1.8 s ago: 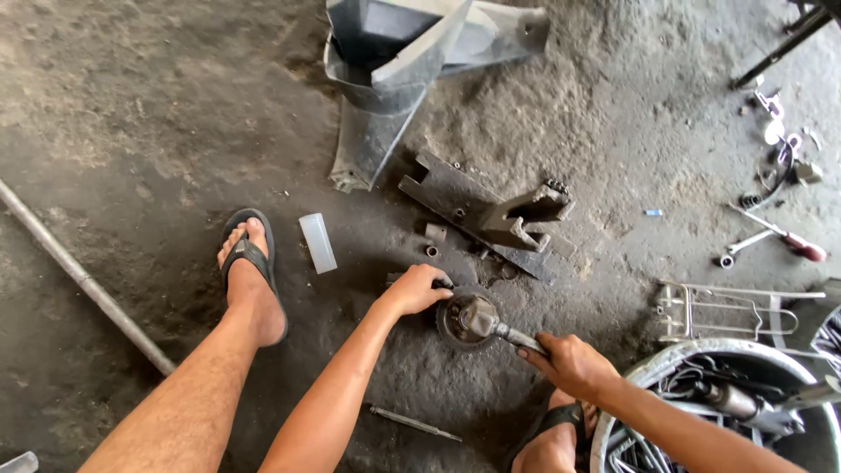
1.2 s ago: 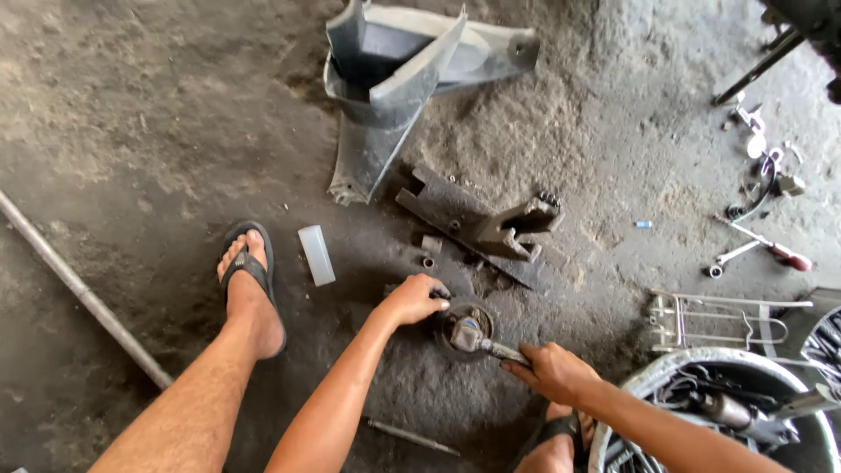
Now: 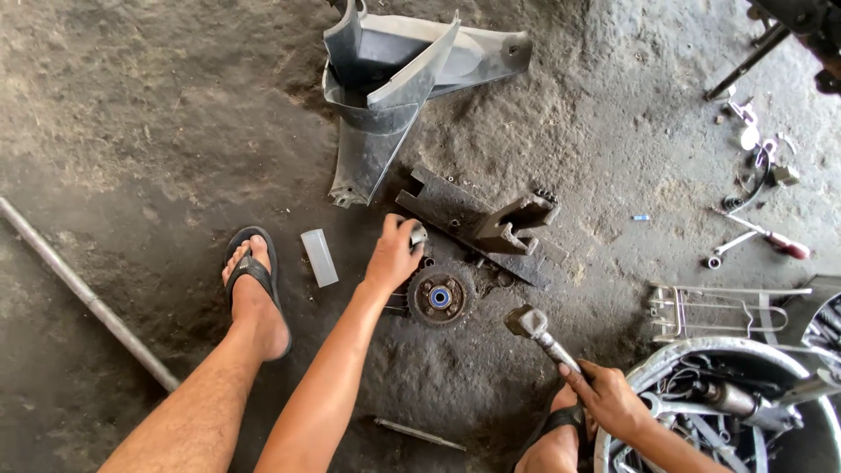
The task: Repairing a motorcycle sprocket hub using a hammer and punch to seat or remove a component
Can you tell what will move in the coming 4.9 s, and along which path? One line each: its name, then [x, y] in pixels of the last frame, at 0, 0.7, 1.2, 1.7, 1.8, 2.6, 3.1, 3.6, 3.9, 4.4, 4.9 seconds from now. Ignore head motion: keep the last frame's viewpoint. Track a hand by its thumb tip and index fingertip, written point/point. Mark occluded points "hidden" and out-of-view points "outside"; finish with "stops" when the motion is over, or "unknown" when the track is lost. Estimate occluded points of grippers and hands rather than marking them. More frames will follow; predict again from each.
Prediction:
metal-handled hammer: [555, 349] [522, 340] [492, 337] [490, 328] [483, 325] [481, 315] [475, 308] [462, 315] [466, 315] [467, 321] [510, 305]
large steel socket: [418, 236] [432, 297] [421, 301] [425, 299] [424, 299] [420, 295] [424, 295] [415, 303] [414, 294] [413, 299] [412, 286]
left hand: [420, 250]/[418, 229] [435, 311]/[432, 287] [433, 311]/[429, 281] [435, 312]/[430, 281] [434, 311]/[430, 282] [432, 310]/[429, 281] [428, 309]/[426, 280] [428, 312]/[427, 285] [424, 310]/[426, 282] [425, 309]/[428, 283] [425, 297]/[421, 278]
right hand: [565, 372]/[572, 389] [529, 366]/[540, 350] [495, 356]/[502, 352] [491, 346]/[498, 342] [487, 345]/[497, 347] [486, 335]/[488, 326] [479, 327]/[486, 337] [471, 330]/[483, 335] [472, 335]/[494, 343] [473, 335]/[494, 339] [508, 316]/[515, 341]

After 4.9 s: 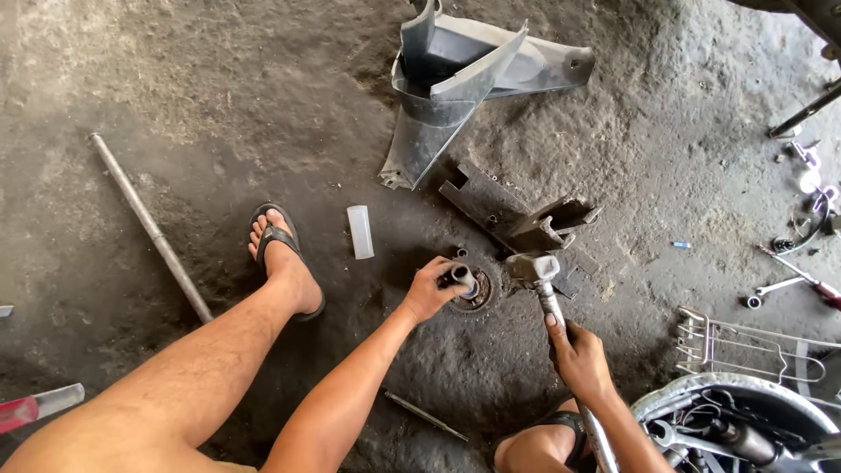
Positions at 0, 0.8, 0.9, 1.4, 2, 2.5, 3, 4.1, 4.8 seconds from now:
metal-handled hammer: [552, 313] [527, 329] [522, 339] [523, 308] [528, 332] [511, 328] [505, 316] [621, 349] [657, 296]
large steel socket: [457, 276] [459, 289] [455, 290] [463, 286] [459, 292] [452, 292] [452, 290] [424, 235] [424, 235]
left hand: [468, 288]/[467, 270] [468, 299]/[465, 275] [468, 299]/[465, 277] [470, 299]/[465, 276] [470, 302]/[463, 280] [465, 302]/[463, 281] [465, 301]/[463, 279] [482, 261]/[482, 253] [512, 281]/[506, 277]
right hand: [549, 323]/[551, 349] [527, 344]/[533, 343] [523, 345]/[532, 347] [526, 324]/[540, 316] [527, 342]/[532, 337] [514, 345]/[527, 339] [507, 335]/[517, 338] [626, 351]/[641, 339] [515, 298]/[526, 280]

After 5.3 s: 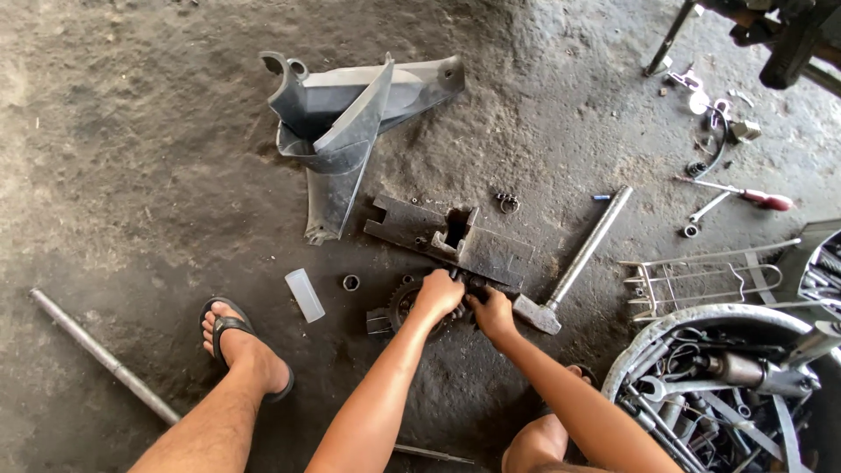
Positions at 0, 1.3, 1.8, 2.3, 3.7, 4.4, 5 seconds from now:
sprocket hub: [418, 306] [415, 300] [424, 301] [368, 336] [422, 318] [428, 331] [426, 318]
small metal spacer sleeve: [478, 293] [478, 311] [474, 309] [487, 307] [434, 325] [433, 352] [430, 325]
left hand: [456, 283]/[451, 286] [409, 328]/[419, 303] [416, 295]/[415, 286] [325, 312]/[339, 328] [387, 307]/[401, 313] [399, 315]/[404, 323] [398, 291]/[413, 304]
right hand: [462, 301]/[471, 296] [483, 317]/[486, 319] [482, 315]/[482, 316] [496, 312]/[491, 317] [447, 349]/[440, 326] [434, 353]/[468, 259] [437, 337]/[448, 259]

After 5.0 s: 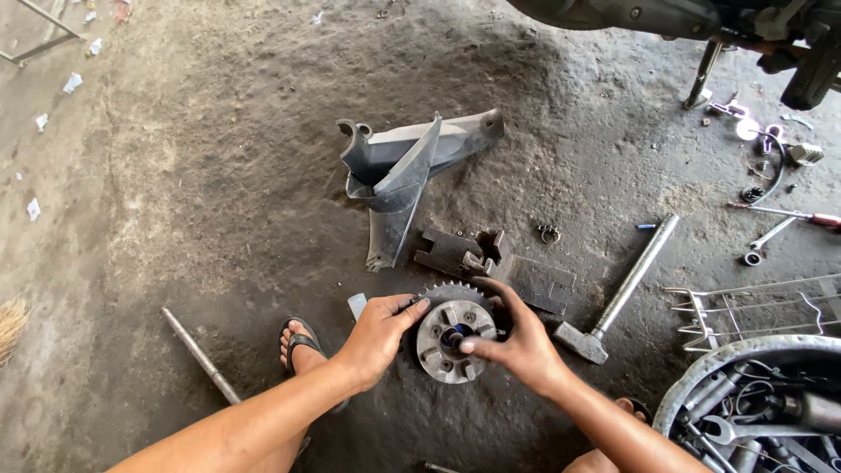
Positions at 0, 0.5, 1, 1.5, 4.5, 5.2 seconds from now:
sprocket hub: [453, 335] [500, 383] [574, 369] [552, 384] [402, 325] [430, 343]
short thick steel pipe: hidden hidden hidden hidden [698, 348] [467, 364]
left hand: [424, 305]/[439, 319] [445, 324]/[465, 355] [384, 322]/[387, 309] [420, 320]/[423, 309] [388, 294]/[425, 332] [419, 310]/[454, 341]
right hand: [463, 353]/[477, 285] [523, 377]/[496, 357] [595, 367]/[545, 356] [573, 368]/[539, 383] [553, 413]/[547, 365] [465, 387]/[462, 353]

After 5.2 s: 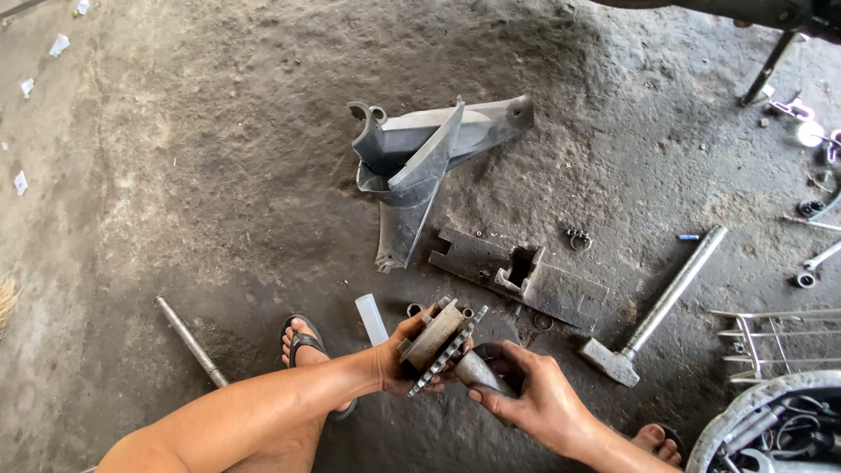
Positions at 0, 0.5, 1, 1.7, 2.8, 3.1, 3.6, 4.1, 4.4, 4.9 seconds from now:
metal-handled hammer: [660, 307] [660, 307] [660, 307] [660, 307] [518, 398] [513, 403] [519, 400] [523, 399] [525, 391] [522, 398]
sprocket hub: [440, 346] [470, 357] [491, 370] [501, 379] [499, 387] [505, 386] [499, 396] [503, 393] [504, 385] [512, 388]
short thick steel pipe: [481, 373] [512, 368] hidden hidden hidden hidden hidden hidden hidden hidden
left hand: [429, 309]/[466, 343] [459, 330]/[476, 331] [490, 404]/[486, 337] [490, 393]/[494, 338] [474, 387]/[487, 342] [478, 386]/[489, 343] [474, 394]/[489, 350] [478, 391]/[489, 347] [480, 386]/[488, 344] [486, 387]/[496, 343]
right hand: [478, 399]/[475, 359] [505, 389]/[490, 356] [504, 386]/[506, 365] [628, 379]/[609, 346] [562, 440]/[546, 385] [556, 431]/[533, 387] [548, 424]/[539, 386] [552, 422]/[544, 380] [562, 433]/[544, 378] [555, 432]/[538, 377]

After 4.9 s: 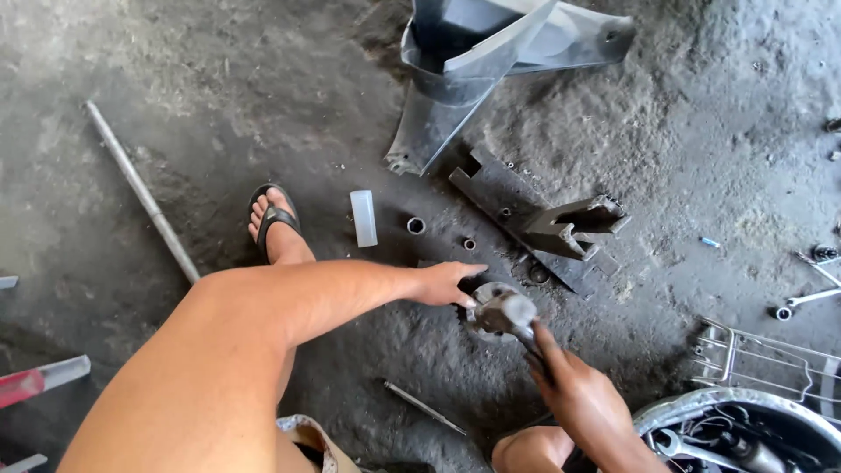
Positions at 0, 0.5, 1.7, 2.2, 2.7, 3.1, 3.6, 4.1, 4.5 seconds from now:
metal-handled hammer: [527, 336] [528, 328] [569, 329] [659, 330] [700, 373] stops
sprocket hub: [490, 310] [493, 305] [497, 311] [494, 307] [496, 298] [513, 300] [520, 318] [515, 317] [479, 305]
small metal spacer sleeve: hidden hidden [498, 312] [494, 309] [493, 295] [508, 293] [524, 317] [508, 317] hidden
left hand: [466, 304]/[485, 263] [466, 307]/[486, 265] [469, 308]/[485, 269] [477, 311]/[484, 281] [469, 285]/[491, 259] [495, 284]/[521, 254] [538, 318]/[535, 274] [482, 293]/[523, 268] [502, 236]/[532, 279]
right hand: [533, 366]/[534, 313] [542, 367]/[538, 315] [564, 361]/[576, 327] [658, 348]/[671, 331] [530, 341]/[542, 303] [528, 333]/[522, 287] [514, 332]/[512, 299] [525, 334]/[525, 312] [497, 339]/[515, 323]

